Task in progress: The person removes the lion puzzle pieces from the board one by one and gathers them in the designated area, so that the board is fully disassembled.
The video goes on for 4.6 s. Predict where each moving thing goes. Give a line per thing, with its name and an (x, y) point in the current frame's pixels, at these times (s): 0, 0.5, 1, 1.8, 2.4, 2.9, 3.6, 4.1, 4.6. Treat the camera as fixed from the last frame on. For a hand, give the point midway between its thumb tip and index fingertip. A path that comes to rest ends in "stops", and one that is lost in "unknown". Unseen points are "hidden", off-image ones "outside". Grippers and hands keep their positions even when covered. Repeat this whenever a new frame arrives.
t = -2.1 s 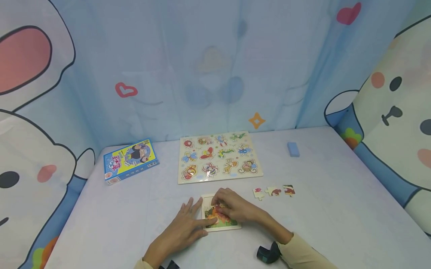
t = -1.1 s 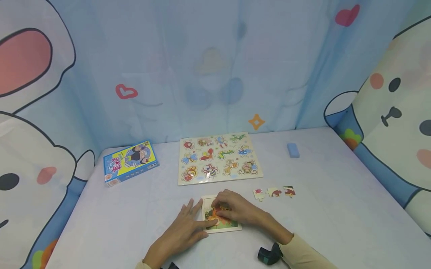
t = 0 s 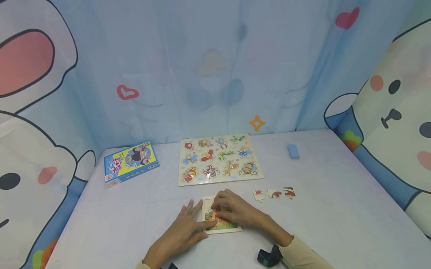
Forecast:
green and orange jigsaw piece: (211, 214) (211, 213) (229, 206) (264, 210) stops
right hand: (225, 210) (225, 209) (243, 200) (277, 206) (277, 205) (275, 202) (232, 210) (234, 205) (232, 206)

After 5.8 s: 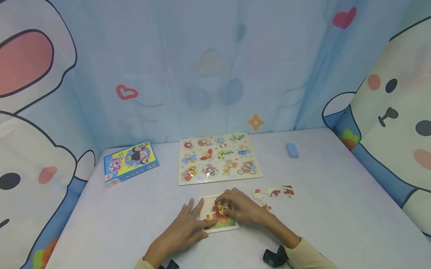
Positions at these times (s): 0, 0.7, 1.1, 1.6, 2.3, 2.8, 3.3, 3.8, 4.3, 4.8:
red-brown lion mane jigsaw piece: (218, 210) (218, 209) (219, 209) (223, 204) (278, 204) stops
right hand: (230, 205) (229, 204) (229, 203) (236, 199) (287, 198) (289, 199) (288, 199) (273, 196) (233, 209) (234, 209)

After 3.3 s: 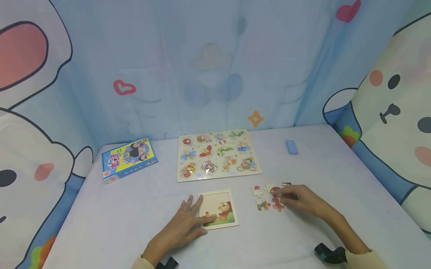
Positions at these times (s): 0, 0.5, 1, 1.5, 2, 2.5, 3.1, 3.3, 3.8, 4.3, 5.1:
lion face jigsaw piece: (225, 207) (225, 207) (223, 207) (223, 207) (223, 207) (223, 207) (224, 203) (237, 198) (283, 195) (292, 202) (293, 203)
right hand: (288, 195) (273, 193) (233, 206) (233, 206) (233, 205) (235, 205) (237, 198) (250, 194) (294, 190) (301, 198) (262, 195)

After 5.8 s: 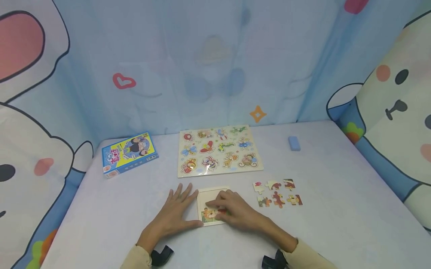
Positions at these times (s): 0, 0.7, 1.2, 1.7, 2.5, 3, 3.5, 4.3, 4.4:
orange lion cub jigsaw piece: (209, 214) (208, 215) (208, 215) (209, 215) (209, 215) (209, 215) (209, 213) (249, 208) (256, 211)
right hand: (222, 209) (221, 210) (222, 210) (222, 210) (219, 211) (220, 212) (221, 212) (263, 209) (270, 211)

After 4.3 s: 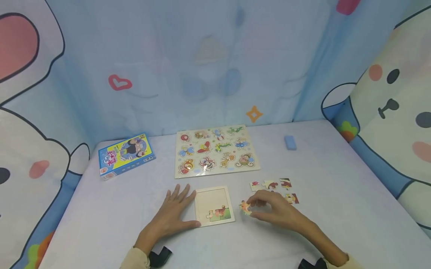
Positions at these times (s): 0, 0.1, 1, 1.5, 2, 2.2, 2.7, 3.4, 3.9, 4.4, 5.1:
orange lion cub jigsaw piece: (246, 208) (253, 210) (267, 216) (266, 216) (266, 214) stops
right hand: (259, 208) (266, 210) (280, 215) (280, 215) (253, 204) (237, 205) (229, 210) stops

